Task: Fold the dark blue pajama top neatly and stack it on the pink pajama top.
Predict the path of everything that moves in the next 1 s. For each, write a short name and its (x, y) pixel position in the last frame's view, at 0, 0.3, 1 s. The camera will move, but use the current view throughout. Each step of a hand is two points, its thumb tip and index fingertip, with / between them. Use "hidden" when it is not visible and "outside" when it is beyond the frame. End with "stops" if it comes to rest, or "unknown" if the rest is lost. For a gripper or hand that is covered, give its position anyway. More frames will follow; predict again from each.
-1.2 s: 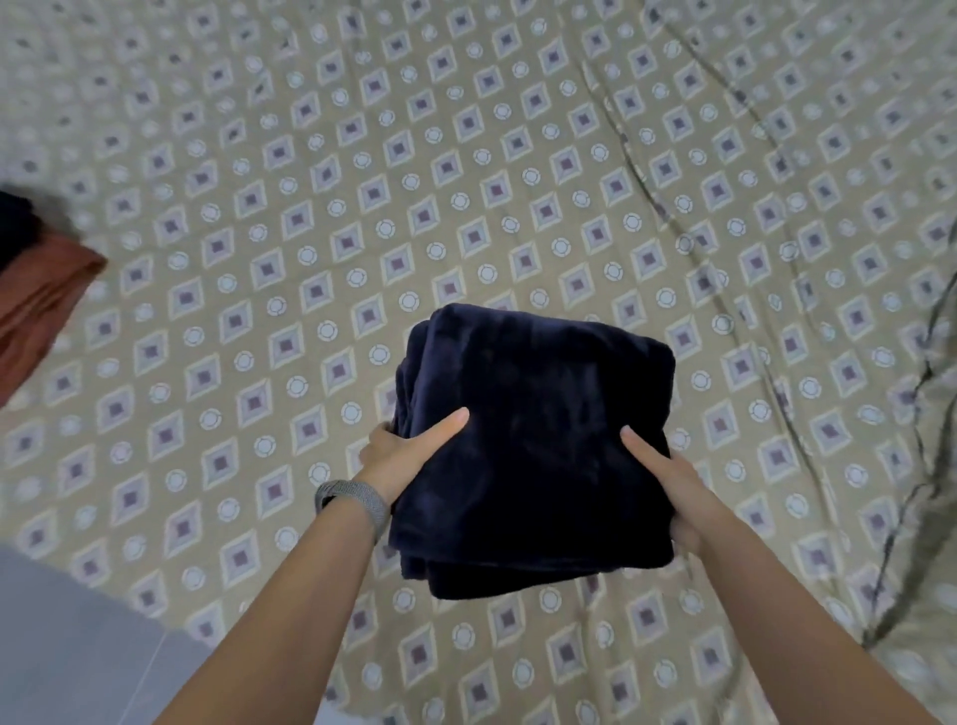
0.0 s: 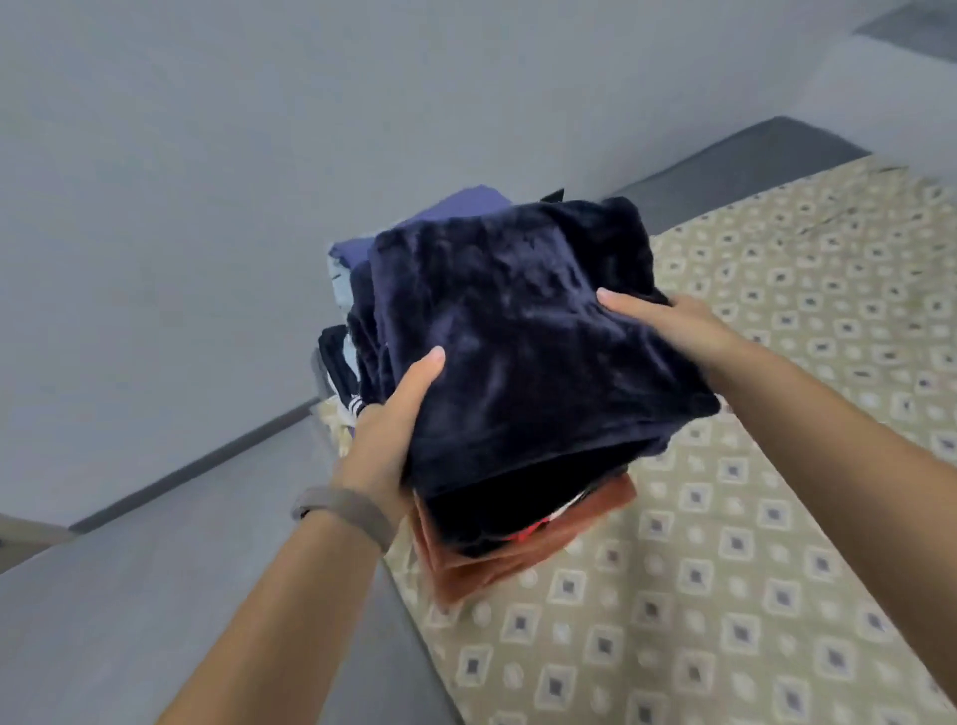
folded dark blue velvet pajama top: (523, 347) (489, 371) (496, 381)
left hand: (457, 358)/(461, 366) (440, 367)/(439, 388) (503, 369)/(465, 319)
right hand: (597, 295)/(599, 307) (537, 320)/(560, 307) (503, 343)/(522, 295)

